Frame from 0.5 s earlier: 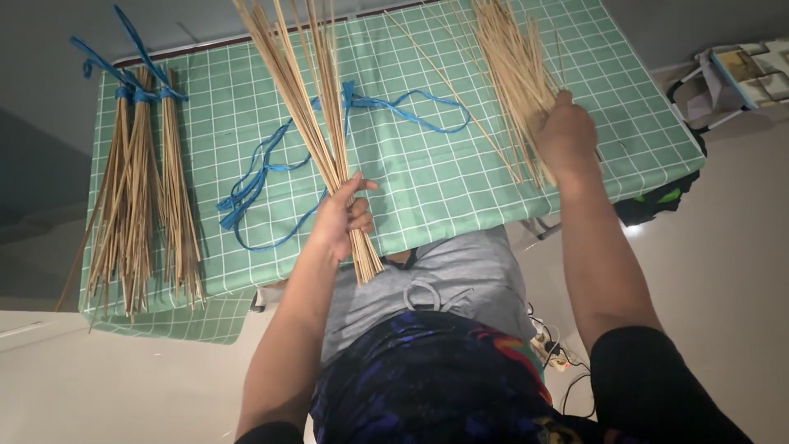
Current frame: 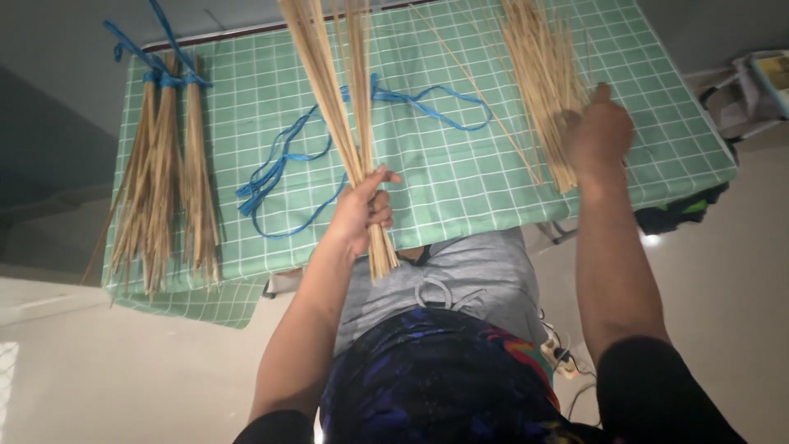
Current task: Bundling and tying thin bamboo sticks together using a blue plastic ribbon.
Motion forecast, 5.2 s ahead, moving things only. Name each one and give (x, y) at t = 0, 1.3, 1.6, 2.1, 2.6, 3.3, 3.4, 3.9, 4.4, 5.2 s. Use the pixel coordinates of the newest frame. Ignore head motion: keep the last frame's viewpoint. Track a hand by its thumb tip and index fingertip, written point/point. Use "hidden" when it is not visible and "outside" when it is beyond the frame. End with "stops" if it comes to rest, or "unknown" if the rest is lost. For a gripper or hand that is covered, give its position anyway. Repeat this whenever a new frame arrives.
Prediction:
untied bundle of thin bamboo sticks: (346, 123) (431, 92) (411, 83) (436, 80) (409, 104) (434, 101) (431, 99) (426, 100) (421, 103) (370, 101)
left hand: (386, 167)/(399, 180) (427, 178)/(417, 180) (428, 183)/(420, 184) (429, 189)/(424, 194) (441, 179)/(429, 211) (455, 223)/(430, 238) (451, 220)/(425, 235) (442, 218)/(435, 228) (444, 226)/(426, 238) (417, 135)/(409, 116)
right hand: (571, 115)/(596, 99) (380, 143)/(380, 136) (376, 153)/(379, 145) (388, 150)/(383, 141) (416, 163)/(398, 137) (423, 199)/(409, 219) (415, 195)/(412, 212) (407, 191)/(413, 210) (414, 191)/(406, 204) (387, 198)/(387, 212)

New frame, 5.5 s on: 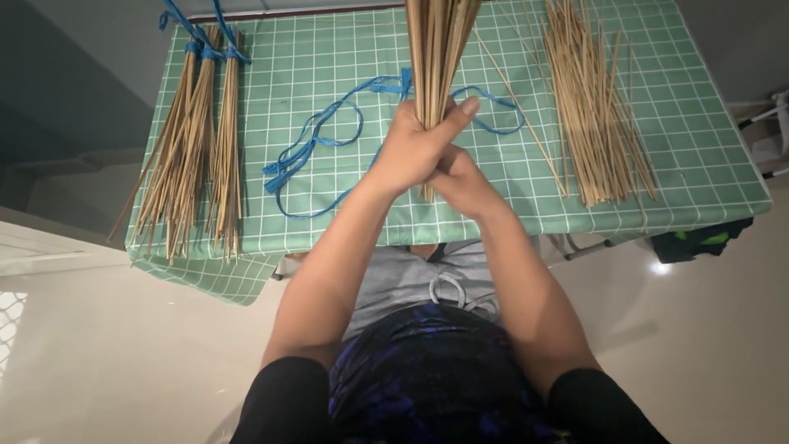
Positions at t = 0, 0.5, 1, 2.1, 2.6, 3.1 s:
untied bundle of thin bamboo sticks: (435, 74) (448, 79) (441, 74) (337, 69) (289, 241) (300, 278)
left hand: (473, 106)/(453, 130) (471, 126)/(448, 149) (465, 116)/(459, 134) (419, 114)/(425, 131) (413, 240)/(397, 206) (353, 225)/(350, 241)
right hand: (415, 170)/(406, 153) (384, 169)/(376, 154) (381, 180)/(375, 164) (405, 174)/(401, 156) (421, 208)/(427, 203) (428, 153)/(399, 131)

